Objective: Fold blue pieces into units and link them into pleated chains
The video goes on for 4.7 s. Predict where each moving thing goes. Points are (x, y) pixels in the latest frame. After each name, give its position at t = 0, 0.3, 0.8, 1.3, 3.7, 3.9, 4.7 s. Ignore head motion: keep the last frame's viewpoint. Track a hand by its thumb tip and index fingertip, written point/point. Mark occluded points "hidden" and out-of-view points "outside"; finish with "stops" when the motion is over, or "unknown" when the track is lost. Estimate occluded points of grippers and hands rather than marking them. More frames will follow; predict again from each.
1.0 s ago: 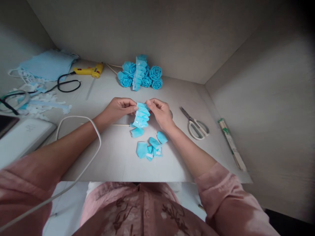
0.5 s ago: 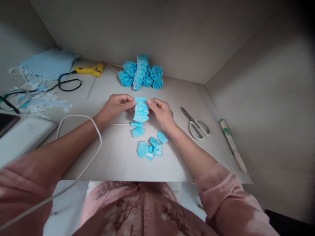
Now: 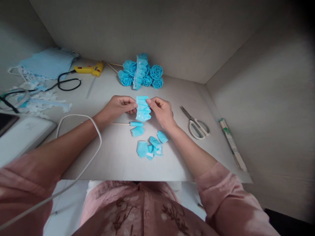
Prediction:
short blue pleated chain: (143, 109) (141, 104) (141, 104) (140, 97) (138, 104) (138, 104) (133, 99)
left hand: (139, 106)/(136, 108) (137, 102)/(134, 105) (139, 103)/(134, 107) (134, 95)/(135, 105) (126, 98)/(130, 92) (127, 96)/(130, 90) (136, 104)/(137, 103)

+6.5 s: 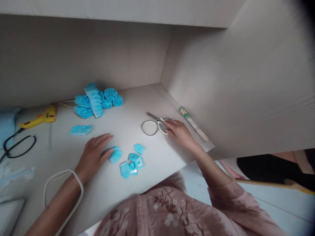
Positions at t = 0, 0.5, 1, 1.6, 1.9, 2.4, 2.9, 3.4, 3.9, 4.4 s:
white-handled scissors: (161, 123) (171, 126) stops
folded blue petal piece: (116, 156) (116, 156) (116, 156) (115, 157) (114, 143) (112, 148) (113, 145) (111, 143) (112, 140) (115, 139)
left hand: (112, 149)/(114, 137) (105, 143)/(109, 136) (109, 145)/(111, 141) (109, 148)/(111, 145) (100, 141)/(109, 141) (107, 145)/(106, 150) (107, 146)/(105, 151) (105, 144)/(103, 151) (101, 142)/(102, 144) (112, 144)/(112, 145)
right hand: (166, 129)/(162, 123) (171, 135)/(168, 127) (139, 148)/(136, 145) (119, 160)/(118, 157) (118, 143)/(116, 144) (113, 147)/(110, 144) (114, 147)/(123, 148) (115, 139)/(116, 144) (115, 143)/(119, 145) (114, 144)/(116, 146)

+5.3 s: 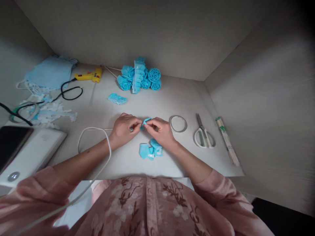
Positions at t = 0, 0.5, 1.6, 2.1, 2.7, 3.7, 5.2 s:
folded blue petal piece: (146, 121) (145, 122) (145, 122) (146, 117) (150, 112) (147, 121) (147, 119)
small white tape backing strip: hidden hidden hidden (139, 118) (74, 105) (89, 113) (89, 113)
left hand: (140, 124)/(139, 127) (141, 125)/(140, 127) (140, 124)/(139, 128) (136, 118)/(136, 121) (73, 101)/(68, 107) (145, 119)/(141, 124) (144, 121)/(144, 122)
right hand: (145, 125)/(145, 127) (145, 126)/(145, 128) (145, 126)/(145, 128) (149, 120)/(149, 123) (154, 115)/(153, 119) (151, 118)/(148, 120) (149, 122)/(148, 124)

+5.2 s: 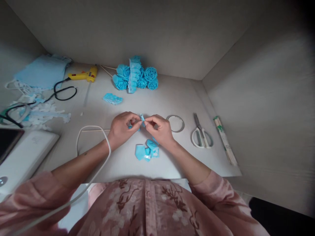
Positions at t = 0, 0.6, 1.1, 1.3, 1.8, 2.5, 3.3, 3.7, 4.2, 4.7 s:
folded blue petal piece: (143, 119) (143, 120) (143, 120) (142, 121) (143, 121) (143, 122) (144, 120) (149, 113) stops
small white tape backing strip: hidden hidden hidden hidden hidden hidden (139, 119) (120, 97) hidden hidden
left hand: (140, 122)/(140, 122) (139, 123)/(139, 124) (139, 124)/(138, 125) (138, 124)/(138, 126) (139, 124)/(139, 125) (138, 124)/(138, 126) (137, 120)/(137, 123) (115, 99)/(116, 102) (55, 109)/(47, 106) unknown
right hand: (145, 122)/(144, 124) (145, 123)/(143, 126) (145, 124)/(143, 126) (144, 125)/(143, 127) (145, 124)/(143, 126) (146, 124)/(144, 127) (147, 121)/(145, 123) (153, 113)/(151, 115) (153, 113)/(151, 112) (155, 113)/(152, 113)

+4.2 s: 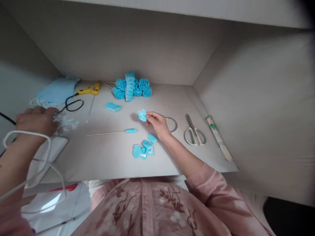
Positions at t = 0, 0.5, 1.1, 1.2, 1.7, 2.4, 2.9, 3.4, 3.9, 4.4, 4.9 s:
folded blue petal piece: (142, 115) (143, 116) (144, 116) (143, 116) (143, 110) (135, 105) stops
right hand: (146, 116)/(144, 115) (147, 115)/(145, 115) (146, 114)/(144, 114) (146, 114)/(144, 114) (147, 108)/(147, 108) (136, 101)/(138, 99) (138, 100)/(140, 99) (137, 102)/(138, 101) (140, 101)/(143, 100) stops

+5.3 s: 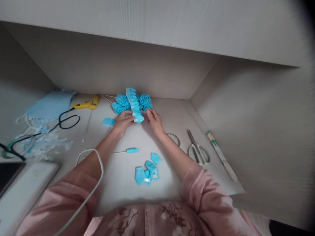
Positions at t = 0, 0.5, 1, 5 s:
long blue pleated chain: (134, 104) (134, 106) (135, 106) (133, 122)
folded blue petal piece: (139, 119) (139, 122) (140, 122) (136, 135)
left hand: (136, 117)/(131, 113) (138, 118)/(133, 115) (137, 117)/(133, 112) (156, 187)/(161, 178)
right hand: (147, 111)/(144, 111) (139, 118)/(142, 110) (140, 118)/(143, 110) (187, 197)/(178, 181)

